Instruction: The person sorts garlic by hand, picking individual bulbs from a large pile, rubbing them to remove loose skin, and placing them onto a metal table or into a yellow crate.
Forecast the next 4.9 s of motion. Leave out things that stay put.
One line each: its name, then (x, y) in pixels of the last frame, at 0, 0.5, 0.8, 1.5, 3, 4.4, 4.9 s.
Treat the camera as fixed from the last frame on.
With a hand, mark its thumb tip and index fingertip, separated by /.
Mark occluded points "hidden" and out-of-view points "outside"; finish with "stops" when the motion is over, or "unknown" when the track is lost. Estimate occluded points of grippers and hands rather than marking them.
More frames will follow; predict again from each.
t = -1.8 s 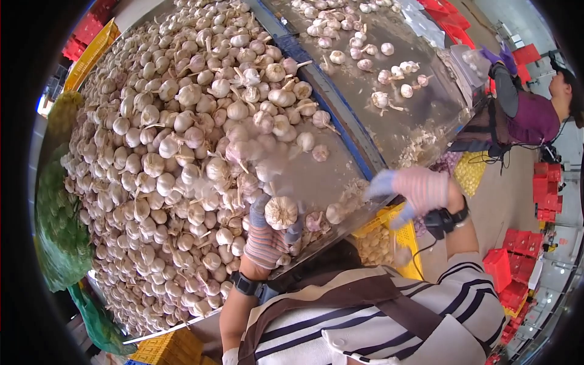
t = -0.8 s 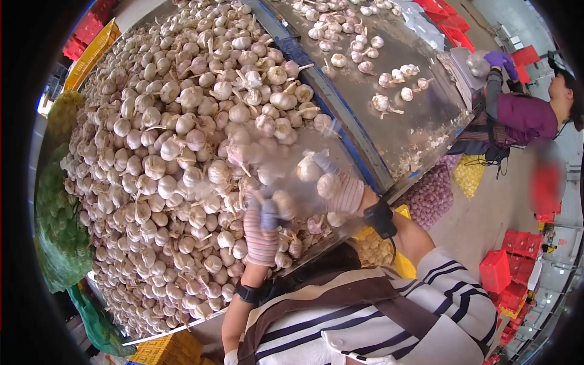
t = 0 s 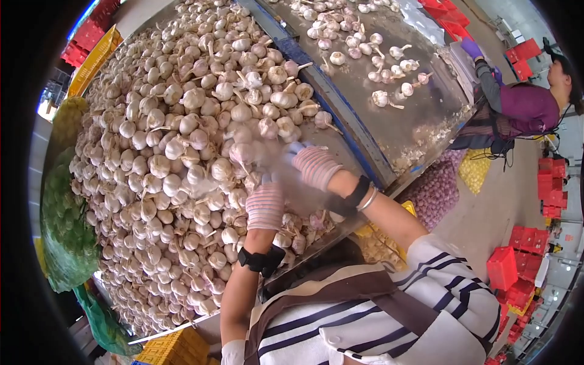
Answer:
left hand: (276, 189)/(273, 182) (294, 213)/(283, 190) (313, 225)/(297, 199) (313, 219)/(312, 194) (307, 222)/(304, 220) (325, 224)/(318, 196) (292, 213)/(291, 204)
right hand: (295, 172)/(286, 157) (380, 214)/(367, 194) (316, 195)/(310, 182) (389, 244)/(367, 230) (338, 218)/(333, 204) (328, 199)/(309, 192) (304, 151)/(306, 129)

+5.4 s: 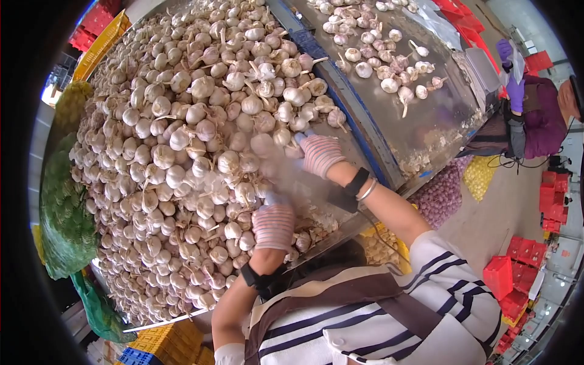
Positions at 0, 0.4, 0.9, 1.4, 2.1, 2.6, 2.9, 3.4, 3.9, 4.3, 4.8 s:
white garlic bulb: hidden (318, 173) (337, 173) (358, 142) hidden hidden hidden hidden hidden hidden hidden
cream garlic bulb: hidden (329, 198) (343, 200) (354, 170) hidden hidden hidden hidden hidden hidden hidden
left hand: (276, 209)/(273, 209) (292, 210)/(288, 212) (291, 206)/(286, 201) (346, 187)/(338, 152) (322, 216)/(322, 189) outside/(487, 364) outside unknown
right hand: (297, 162)/(303, 147) (330, 175)/(307, 178) (352, 169)/(322, 176) (375, 139)/(339, 141) (282, 130)/(286, 116) (266, 98)/(268, 92) (334, 155)/(327, 131) (349, 224)/(345, 203) (244, 200)/(240, 189) (239, 227)/(237, 220) (282, 239)/(283, 224)

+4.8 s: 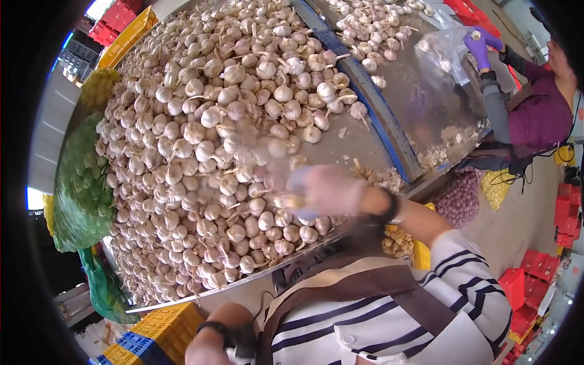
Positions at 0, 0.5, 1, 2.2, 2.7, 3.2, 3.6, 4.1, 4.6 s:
white garlic bulb with brown root: hidden hidden hidden hidden hidden (284, 194) (285, 210) (301, 204) hidden
pinkish garlic bulb: hidden hidden hidden hidden hidden hidden (333, 180) (356, 190) hidden
left hand: outside/(274, 359) (301, 204)/(304, 199) (356, 213)/(359, 184) (303, 193)/(286, 161) (277, 189)/(275, 178) (272, 194)/(280, 177) (296, 221)/(297, 197) (329, 217)/(309, 199) (323, 201)/(326, 181)
right hand: (302, 211)/(304, 197) (345, 194)/(341, 181) (365, 201)/(351, 188) (356, 121)/(319, 144) (351, 98)/(354, 82) (331, 208)/(318, 197) (339, 170)/(319, 160) (350, 189)/(328, 178) (378, 118)/(374, 103)

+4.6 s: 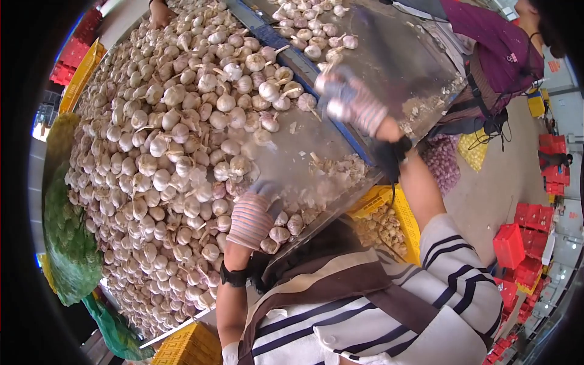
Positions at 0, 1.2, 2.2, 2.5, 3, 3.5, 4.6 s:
white garlic bulb: hidden hidden hidden hidden (234, 222) (277, 105) hidden
left hand: (281, 207)/(280, 186) (278, 228)/(257, 204) (232, 222)/(229, 218) (239, 239)/(240, 229) (240, 235)/(228, 210) (291, 176)/(263, 136) (389, 228)/(395, 203)
right hand: (319, 109)/(314, 93) (287, 182)/(279, 201) (281, 223)/(264, 214) (270, 236)/(255, 232) (263, 210)/(247, 213) (317, 83)/(294, 91) (394, 212)/(384, 188)

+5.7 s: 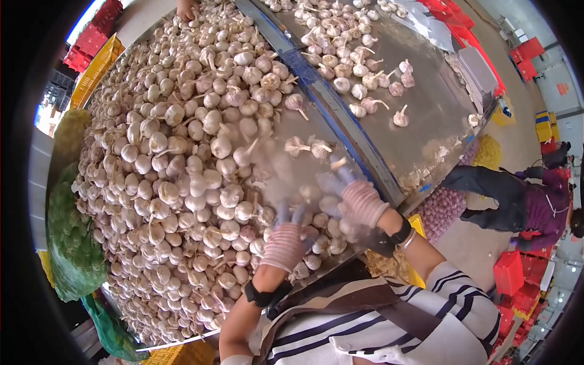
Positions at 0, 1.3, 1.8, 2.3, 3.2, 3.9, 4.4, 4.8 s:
pinkish garlic bulb: hidden (287, 203) (355, 98) hidden hidden hidden hidden hidden
large white garlic bulb: hidden hidden hidden hidden hidden (271, 228) (264, 227) (309, 154)
white garlic bulb: hidden hidden hidden hidden (246, 241) (269, 252) (271, 251) (309, 179)
left hand: (310, 235)/(301, 200) (303, 218)/(283, 192) (307, 199)/(306, 175) (297, 190)/(296, 180) (243, 216)/(247, 213) (263, 226)/(277, 218) (245, 227)/(260, 214) (281, 227)/(275, 207)
right hand: (330, 207)/(322, 174) (337, 161)/(304, 176) (352, 72)/(343, 73) (290, 142)/(294, 121) (413, 262)/(390, 238) (312, 222)/(307, 214) (321, 198)/(303, 209) (346, 139)/(306, 145)

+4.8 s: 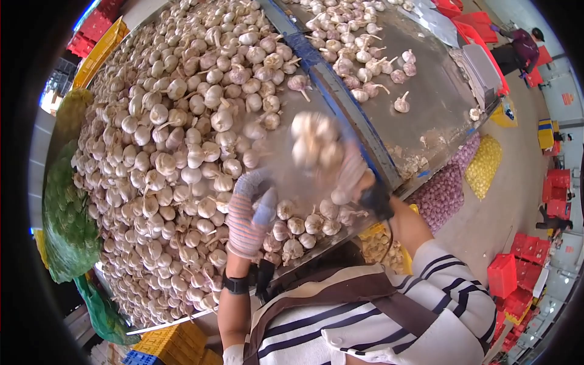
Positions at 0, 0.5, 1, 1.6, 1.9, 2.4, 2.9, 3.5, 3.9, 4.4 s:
white garlic bulb: hidden hidden hidden hidden hidden hidden hidden (254, 220) (259, 187) (348, 65)
cream garlic bulb: hidden hidden hidden hidden hidden hidden hidden (251, 243) (268, 209) hidden
left hand: (275, 197)/(270, 177) (268, 218)/(267, 203) (284, 237)/(282, 228) (303, 217)/(283, 181) (234, 209)/(214, 186) (240, 216)/(234, 211) (263, 210)/(258, 198) (243, 228)/(262, 201) (237, 191)/(250, 173) (268, 189)/(265, 173)
right hand: (344, 114)/(305, 118) (287, 218)/(286, 203) (272, 195)/(264, 178) (307, 154)/(273, 164) (367, 74)/(334, 69) (283, 211)/(281, 201) (316, 182)/(306, 166) (287, 182)/(278, 175) (319, 153)/(286, 166) (354, 47)/(357, 40)

